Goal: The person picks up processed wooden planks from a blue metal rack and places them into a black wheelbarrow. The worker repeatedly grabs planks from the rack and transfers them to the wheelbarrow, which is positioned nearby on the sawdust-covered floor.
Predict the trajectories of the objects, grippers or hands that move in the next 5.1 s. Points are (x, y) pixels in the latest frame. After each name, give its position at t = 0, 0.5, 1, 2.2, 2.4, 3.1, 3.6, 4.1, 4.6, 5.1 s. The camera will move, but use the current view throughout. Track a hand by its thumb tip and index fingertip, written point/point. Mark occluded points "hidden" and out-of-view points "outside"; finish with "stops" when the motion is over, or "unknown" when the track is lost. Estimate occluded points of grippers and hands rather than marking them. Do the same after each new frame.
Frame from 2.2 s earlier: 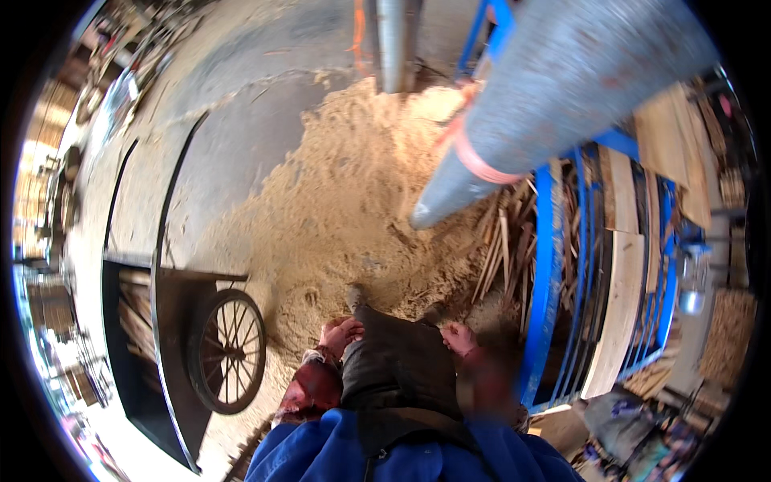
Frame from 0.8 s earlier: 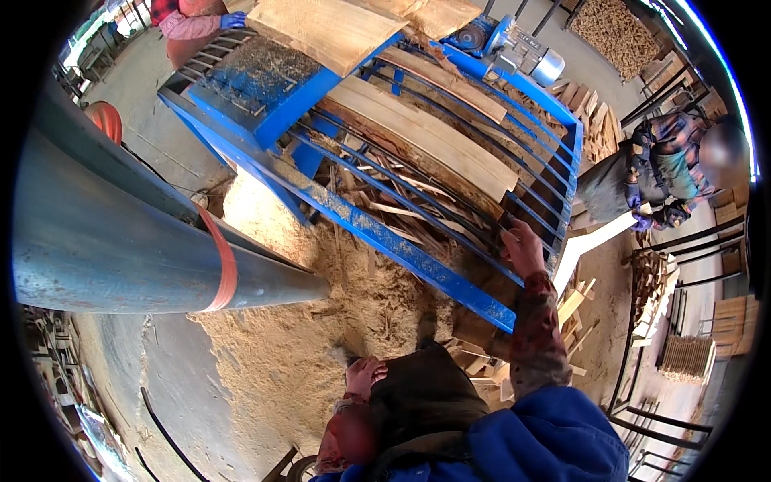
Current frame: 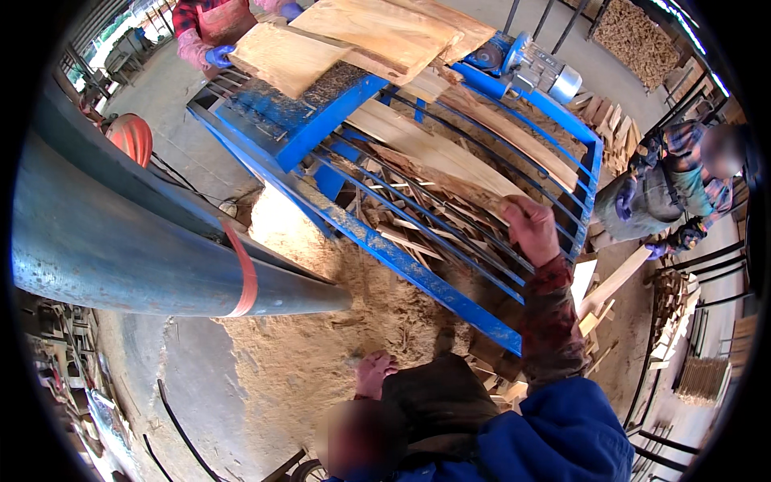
narrow bark-covered wood strip: (438, 181) (428, 215) (380, 287) (407, 308) (410, 311) (405, 303) (397, 292) stops
left hand: (386, 356)/(388, 354) (414, 324)/(423, 314) (430, 300)/(445, 299) (449, 314)/(459, 320) (453, 319)/(461, 323) stops
right hand: (508, 204)/(505, 204) (560, 301)/(546, 298) (482, 359)/(473, 361) (503, 350)/(502, 345) (500, 351)/(499, 346) (499, 346)/(498, 342) (483, 343)/(483, 338) (485, 338)/(483, 336) stops

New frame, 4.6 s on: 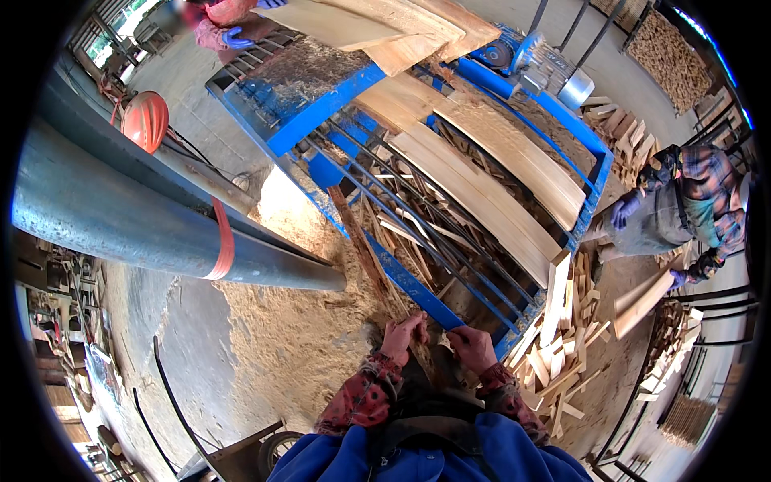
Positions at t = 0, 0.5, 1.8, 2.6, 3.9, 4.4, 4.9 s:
narrow bark-covered wood strip: (376, 276) (376, 276) (343, 256) (373, 255) (354, 278) stops
pale tapered wood strip: hidden (464, 120) (460, 105) (439, 173) (361, 262) stops
flat tan edging plank: hidden hidden hidden hidden (362, 142) (362, 142) (412, 172)
left hand: (418, 312)/(425, 318) (417, 314)/(423, 319) (399, 300)/(399, 303) (418, 295)/(423, 298) (404, 312)/(409, 311) stops
right hand: (451, 337)/(451, 336) (449, 334)/(449, 331) (492, 133)/(501, 139) (532, 246)/(536, 239) (420, 360)/(419, 342) (481, 248)/(492, 234) (479, 219)/(479, 224)

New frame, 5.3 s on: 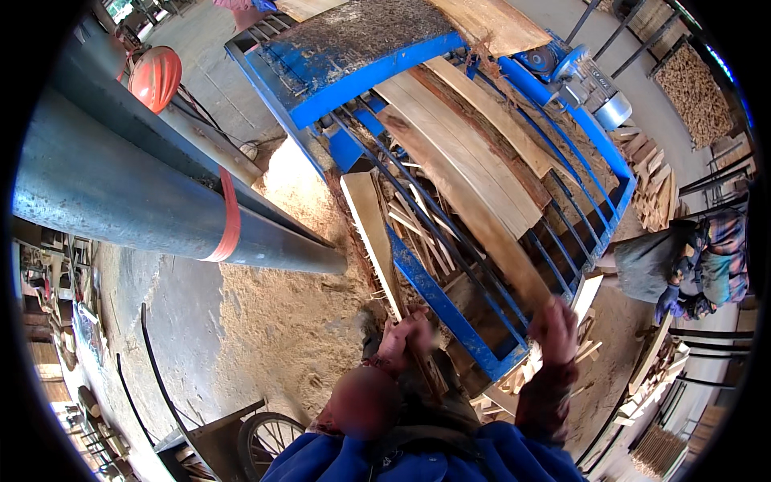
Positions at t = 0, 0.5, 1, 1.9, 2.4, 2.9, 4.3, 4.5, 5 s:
narrow bark-covered wood strip: (371, 272) (370, 273) (366, 266) (367, 270) (359, 268) (351, 265) outside outside hidden
pale tapered wood strip: (383, 259) (378, 260) (374, 250) (385, 266) hidden hidden outside outside hidden
flat tan edging plank: (472, 207) (397, 273) (396, 274) (403, 270) (400, 252) (388, 233) outside outside hidden
wide reddish bark slab: (488, 133) (488, 133) (490, 135) (555, 238) (416, 295) (388, 278) outside outside hidden
left hand: (418, 314)/(424, 311) (407, 318)/(433, 303) (412, 322)/(426, 308) (425, 315)/(435, 304) (396, 319)/(431, 300) (399, 321)/(408, 306) outside outside (318, 469)/(323, 471)
right hand: (552, 299)/(541, 315) (457, 370)/(461, 371) (534, 200)/(544, 195) (604, 343)/(620, 329) (476, 371)/(480, 359) (437, 386)/(450, 380) (354, 384)/(360, 382) (358, 382)/(364, 378) (368, 395)/(373, 395)

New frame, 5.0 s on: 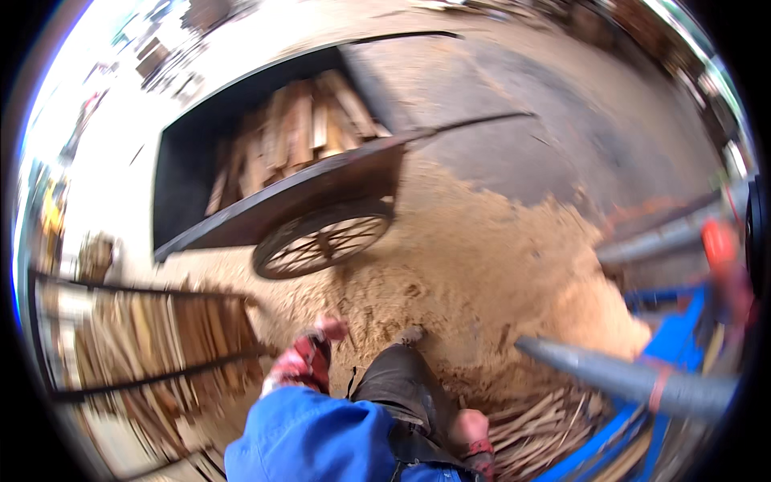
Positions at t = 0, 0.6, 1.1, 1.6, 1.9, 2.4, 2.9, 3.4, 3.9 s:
left hand: (341, 311)/(338, 317) (477, 356)/(473, 355) (500, 420)/(495, 418) (499, 400)/(495, 399) (502, 420)/(497, 419) (516, 425)/(510, 423) (545, 389)/(540, 386) (505, 420)/(499, 418) (543, 392)/(538, 389)
right hand: (463, 411)/(460, 414) (503, 461)/(502, 460) outside outside outside outside (534, 474)/(533, 473) (529, 464)/(530, 462) outside

